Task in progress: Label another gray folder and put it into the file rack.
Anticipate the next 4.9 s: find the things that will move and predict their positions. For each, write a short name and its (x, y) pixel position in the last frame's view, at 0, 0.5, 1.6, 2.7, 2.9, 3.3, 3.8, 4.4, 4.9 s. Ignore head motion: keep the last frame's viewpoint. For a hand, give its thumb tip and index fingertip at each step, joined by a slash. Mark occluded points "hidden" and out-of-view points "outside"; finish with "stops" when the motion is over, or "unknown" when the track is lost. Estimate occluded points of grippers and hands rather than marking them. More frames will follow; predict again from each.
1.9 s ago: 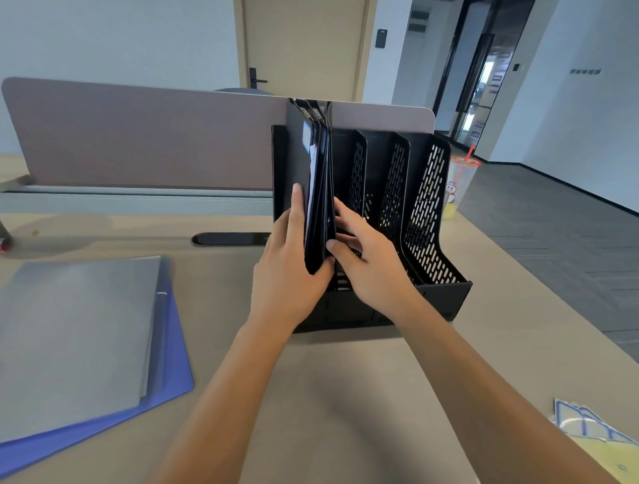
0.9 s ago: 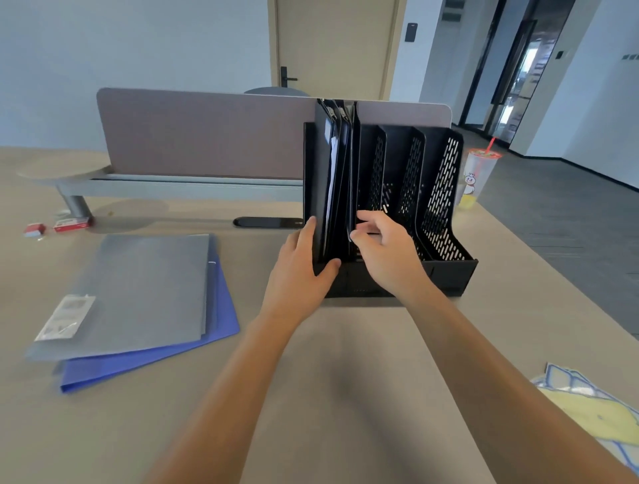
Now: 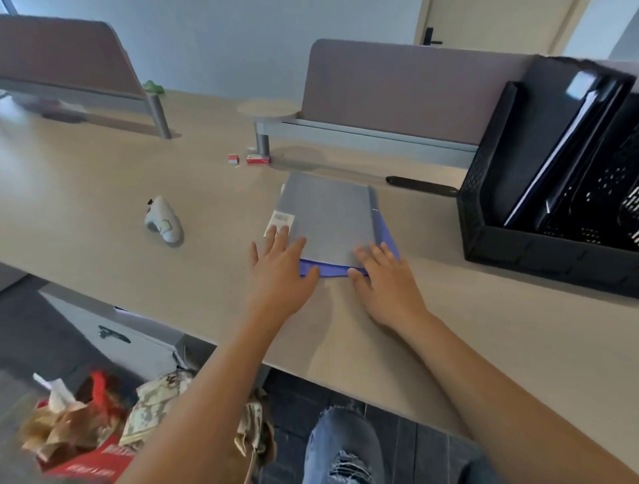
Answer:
gray plastic folder: (327, 220) (355, 248) (533, 373) (523, 378) stops
left hand: (315, 263)/(302, 235) (345, 298)/(331, 273) (608, 437)/(563, 387) outside outside outside outside outside outside
right hand: (352, 268)/(359, 247) (386, 315)/(390, 287) outside outside outside outside outside outside outside

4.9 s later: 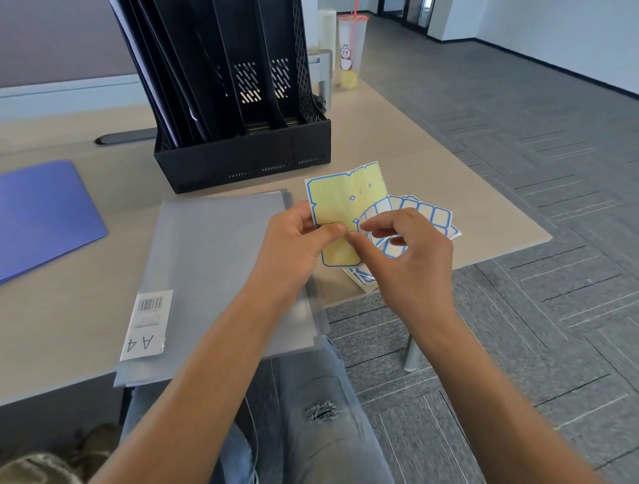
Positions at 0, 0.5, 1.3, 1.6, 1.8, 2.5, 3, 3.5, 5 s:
yellow label sheet: (348, 212) (347, 215) (343, 218) (348, 215) (367, 208) (404, 233) (418, 233) stops
blue-bordered white label sticker: (365, 222) (366, 223) (360, 229) (368, 228) (382, 230) (445, 223) (370, 221) (286, 218) (241, 239)
left hand: (338, 231)/(345, 210) (333, 228)/(349, 206) (331, 231)/(348, 213) (334, 228)/(353, 208) (337, 222)/(357, 200) (376, 218)/(361, 181) (373, 231)/(372, 214) (267, 225)/(289, 217) (167, 225)/(149, 215)
right hand: (354, 233)/(363, 229) (362, 231)/(362, 235) (366, 231)/(362, 231) (373, 227)/(370, 232) (389, 226)/(387, 231) (460, 228)/(453, 231) (380, 222)/(370, 224) (298, 218)/(304, 218) (252, 238)/(252, 239)

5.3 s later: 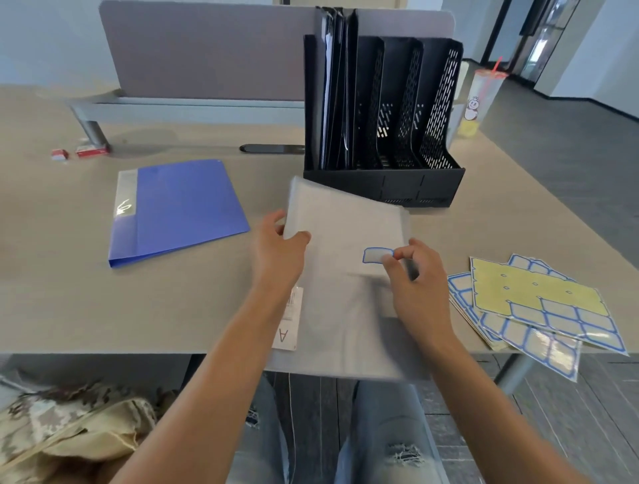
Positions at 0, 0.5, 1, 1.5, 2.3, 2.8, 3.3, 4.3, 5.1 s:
gray plastic folder: (345, 279) (365, 202) (380, 207) (402, 215) (401, 213) (400, 208) (402, 208) (399, 209) (394, 210)
blue-bordered white label sticker: (377, 255) (439, 145) (475, 90) (527, 121) (510, 116) (503, 105) (506, 106) (511, 103) (506, 106)
left hand: (304, 233)/(285, 210) (288, 187)/(256, 126) (384, 54)/outside (463, 101)/(499, 66) (459, 83)/(496, 70) (458, 81)/(493, 71) (459, 80)/(495, 70) (459, 79)/(494, 71) (453, 83)/(489, 72)
right hand: (388, 257)/(388, 259) (454, 152)/(455, 162) (492, 96)/(488, 106) (549, 122)/(546, 139) (534, 119)/(527, 132) (531, 106)/(524, 120) (535, 102)/(526, 116) (538, 103)/(532, 119) (537, 108)/(531, 126)

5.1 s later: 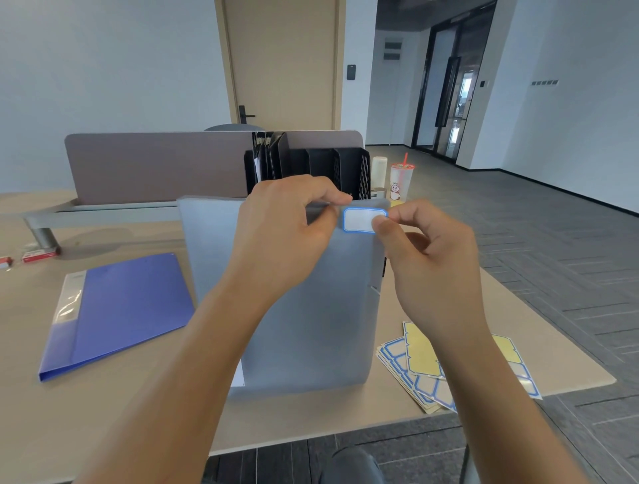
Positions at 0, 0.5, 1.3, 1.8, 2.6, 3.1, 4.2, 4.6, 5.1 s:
gray plastic folder: (295, 302) (294, 303) (295, 302) (297, 304) (297, 308) (298, 308) (299, 309) (292, 308) (322, 261)
blue-bordered white label sticker: (363, 220) (367, 217) (367, 217) (367, 219) (366, 219) (366, 219) (368, 221) (364, 221) (410, 192)
left hand: (326, 206)/(348, 199) (327, 205)/(348, 200) (328, 207)/(348, 201) (346, 214)/(348, 206) (342, 216)/(346, 205) (346, 214)/(347, 207) (351, 224)/(347, 213) (337, 222)/(341, 197) (269, 244)/(247, 222)
right hand: (383, 220)/(382, 233) (383, 216)/(382, 229) (383, 214)/(382, 228) (384, 218)/(384, 229) (391, 218)/(407, 206) (387, 214)/(386, 210) (387, 229)/(404, 204) (357, 282)/(352, 270) (389, 254)/(381, 251)

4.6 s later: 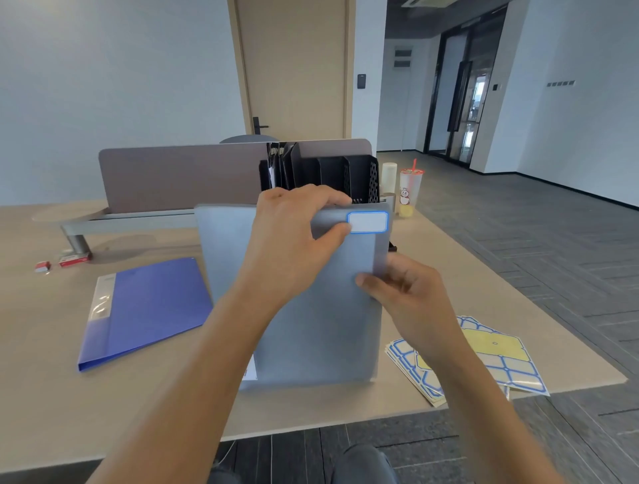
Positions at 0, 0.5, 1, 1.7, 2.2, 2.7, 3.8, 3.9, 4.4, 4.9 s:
gray plastic folder: (304, 299) (333, 259) (361, 221) (329, 175) (311, 174) (305, 179) (304, 195) (301, 194) (312, 206) (312, 206)
blue-bordered white label sticker: (368, 222) (411, 195) (435, 150) (353, 122) (310, 120) (298, 134) hidden hidden hidden hidden
left hand: (343, 223)/(347, 201) (283, 245)/(263, 225) (312, 207)/(301, 191) (300, 210)/(265, 189) (300, 214)/(270, 191) (298, 216)/(269, 193) (298, 218)/(270, 194) (298, 218)/(270, 194) (295, 223)/(267, 199) (191, 282)/(173, 266)
right hand: (363, 278)/(358, 267) (393, 252)/(386, 250) (404, 244)/(401, 237) (349, 195)/(357, 182) (309, 188)/(314, 178) (309, 203)/(310, 182) (308, 240)/(304, 207) (303, 240)/(302, 206) (298, 252)/(301, 226) (229, 301)/(230, 278)

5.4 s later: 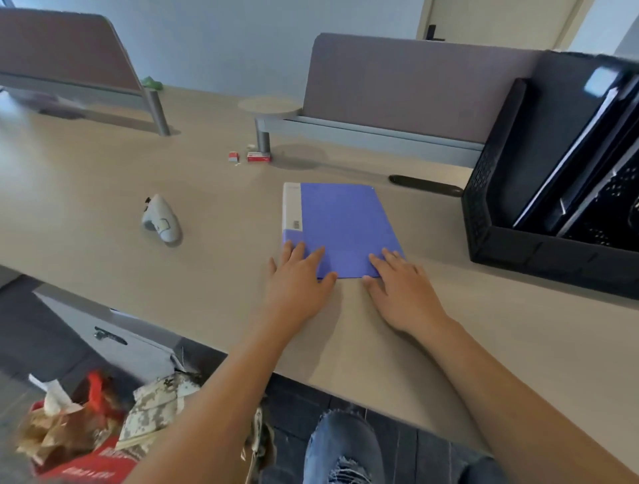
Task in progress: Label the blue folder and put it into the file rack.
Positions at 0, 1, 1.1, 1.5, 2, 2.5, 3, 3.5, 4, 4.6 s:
blue folder: (337, 228) (492, 385) (511, 395) (534, 395) (546, 405) stops
left hand: (331, 269)/(320, 247) (534, 471)/(503, 412) (562, 473)/(529, 416) outside/(613, 420) outside outside outside outside outside outside
right hand: (367, 275)/(374, 253) outside outside outside outside outside outside outside outside outside

